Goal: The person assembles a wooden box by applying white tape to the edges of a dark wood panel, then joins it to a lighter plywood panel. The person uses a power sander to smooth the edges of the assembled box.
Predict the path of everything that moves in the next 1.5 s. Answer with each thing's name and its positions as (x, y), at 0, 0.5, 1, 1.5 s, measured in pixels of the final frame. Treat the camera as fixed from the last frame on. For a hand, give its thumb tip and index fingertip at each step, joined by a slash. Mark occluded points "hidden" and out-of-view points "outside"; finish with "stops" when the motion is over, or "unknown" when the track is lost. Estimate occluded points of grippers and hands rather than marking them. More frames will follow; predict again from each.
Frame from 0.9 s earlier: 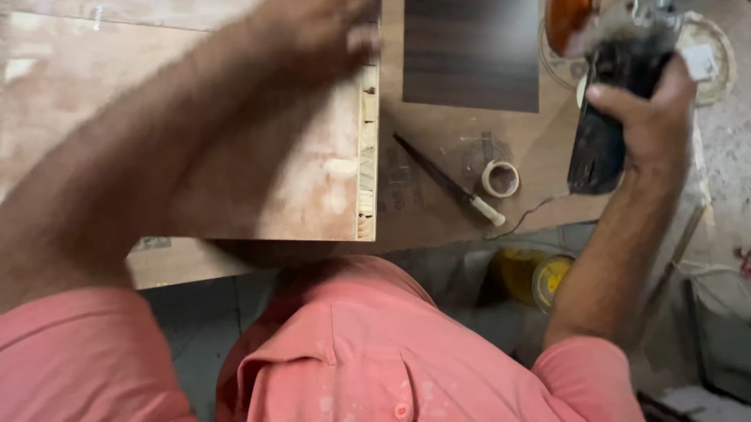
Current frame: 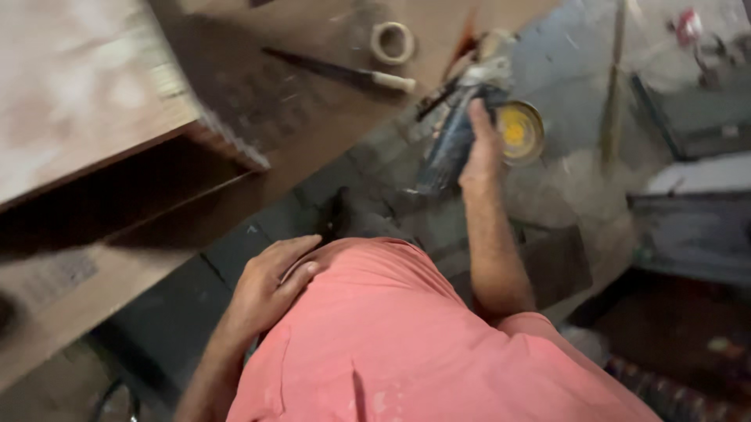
dark blue angle grinder with sanding disc: (466, 117) (514, 100) (535, 3) outside
left hand: (317, 265)/(314, 236) (492, 131)/(473, 121) (529, 48)/(517, 40) (465, 78)/(460, 81)
right hand: (478, 102)/(468, 99) (542, 90)/(501, 90) outside/(518, 6) outside

